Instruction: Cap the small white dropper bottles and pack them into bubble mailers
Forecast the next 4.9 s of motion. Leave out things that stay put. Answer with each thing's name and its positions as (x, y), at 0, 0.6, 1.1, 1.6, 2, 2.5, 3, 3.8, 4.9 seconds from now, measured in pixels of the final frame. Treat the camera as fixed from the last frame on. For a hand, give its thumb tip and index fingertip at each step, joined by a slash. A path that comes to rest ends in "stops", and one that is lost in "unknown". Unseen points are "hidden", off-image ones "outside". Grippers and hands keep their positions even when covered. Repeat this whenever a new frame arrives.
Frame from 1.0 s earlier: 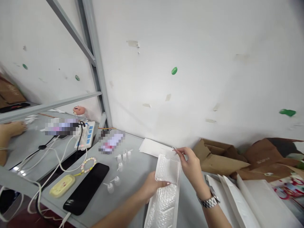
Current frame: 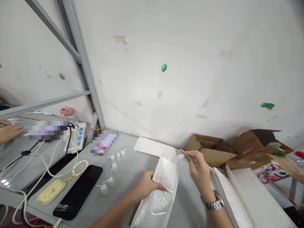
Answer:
white bubble mailer: (159, 193) (160, 197) (158, 196) (164, 166) (164, 199) (168, 200) outside (216, 226) (206, 204)
small white dropper bottle: (178, 158) (179, 165) hidden hidden hidden hidden hidden hidden hidden
left hand: (167, 190)/(164, 183) (169, 189)/(166, 184) (163, 171)/(163, 180) (165, 172)/(164, 166) (169, 181)/(171, 180) (166, 162)/(163, 172) (160, 163)/(160, 165) (158, 165)/(159, 165) (159, 165)/(159, 167)
right hand: (188, 154)/(184, 155) (181, 158)/(181, 163) (174, 165)/(175, 172) (164, 182)/(166, 166) (177, 165)/(170, 160) (175, 169)/(169, 166) (195, 163)/(190, 164) (197, 172)/(190, 160) (161, 155)/(160, 153)

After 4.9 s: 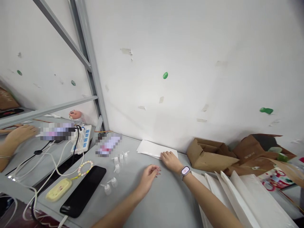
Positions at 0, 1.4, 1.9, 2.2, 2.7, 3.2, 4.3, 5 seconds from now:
white bubble mailer: (157, 151) hidden hidden hidden (171, 200) (177, 199) (163, 198) (165, 205)
small white dropper bottle: (107, 189) (139, 179) (153, 161) (158, 168) (155, 167) hidden hidden hidden
small white dropper bottle: (114, 183) (114, 183) (114, 183) (114, 183) (114, 183) (114, 183) (114, 183) (154, 168)
left hand: (160, 168)/(160, 170) (140, 181)/(135, 170) (153, 160)/(149, 152) (160, 164)/(156, 156) (158, 165)/(155, 158) (173, 188)/(168, 177) (119, 179)/(107, 173) (157, 169)/(157, 161)

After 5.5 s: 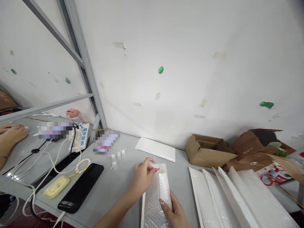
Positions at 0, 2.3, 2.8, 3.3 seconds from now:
small white dropper bottle: (114, 166) (130, 165) (156, 168) (155, 168)
left hand: (156, 167)/(156, 164) (129, 164)/(128, 159) (157, 171)/(158, 164) (158, 166)/(160, 162)
right hand: (163, 198)/(159, 188) (157, 200)/(157, 194) (158, 203)/(158, 195) (158, 202)/(158, 194)

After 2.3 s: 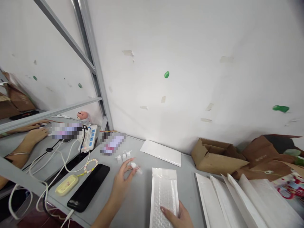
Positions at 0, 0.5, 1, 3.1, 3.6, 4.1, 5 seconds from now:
white bubble mailer: (164, 199) (168, 201) (168, 199) (170, 210) (176, 208) outside (210, 189)
small white dropper bottle: (136, 167) (161, 171) (160, 171) hidden hidden hidden hidden
left hand: (135, 166)/(134, 161) (162, 174)/(163, 167) (163, 170)/(165, 165) (167, 187)/(168, 191) (167, 171)/(163, 177) (161, 165)/(161, 162) (162, 169)/(161, 165)
right hand: (163, 204)/(163, 199) (164, 208)/(163, 200) (164, 207)/(163, 199) (175, 187)/(168, 181) (178, 177)/(177, 187) (212, 172)/(208, 176) (172, 156)/(169, 152)

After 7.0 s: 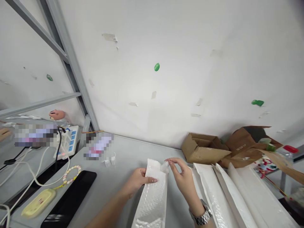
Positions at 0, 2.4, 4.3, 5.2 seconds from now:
white bubble mailer: (153, 196) hidden (146, 196) (155, 199)
small white dropper bottle: (113, 160) (126, 151) hidden hidden
small white dropper bottle: (107, 163) (107, 163) (131, 154) hidden
right hand: (171, 162)/(167, 162) (131, 144)/(127, 147) (132, 150)/(131, 145) (161, 164)/(163, 159)

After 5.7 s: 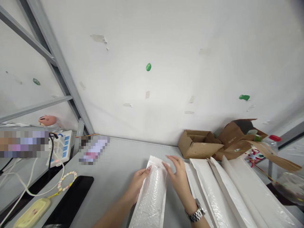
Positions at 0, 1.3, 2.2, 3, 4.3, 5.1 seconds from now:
white bubble mailer: (152, 194) (151, 198) (157, 174) (170, 165) (144, 152) (151, 146)
small white dropper bottle: hidden hidden hidden hidden (170, 186) (162, 168)
left hand: (153, 168)/(157, 174) (149, 167)/(149, 164) (133, 162)/(131, 156) (156, 176)/(152, 152) (161, 161)/(156, 149) (160, 160)/(155, 150)
right hand: (164, 163)/(165, 157) (197, 159)/(192, 154) (171, 183)/(164, 179) (183, 175)/(178, 160) (171, 162)/(163, 167) (202, 188)/(201, 178)

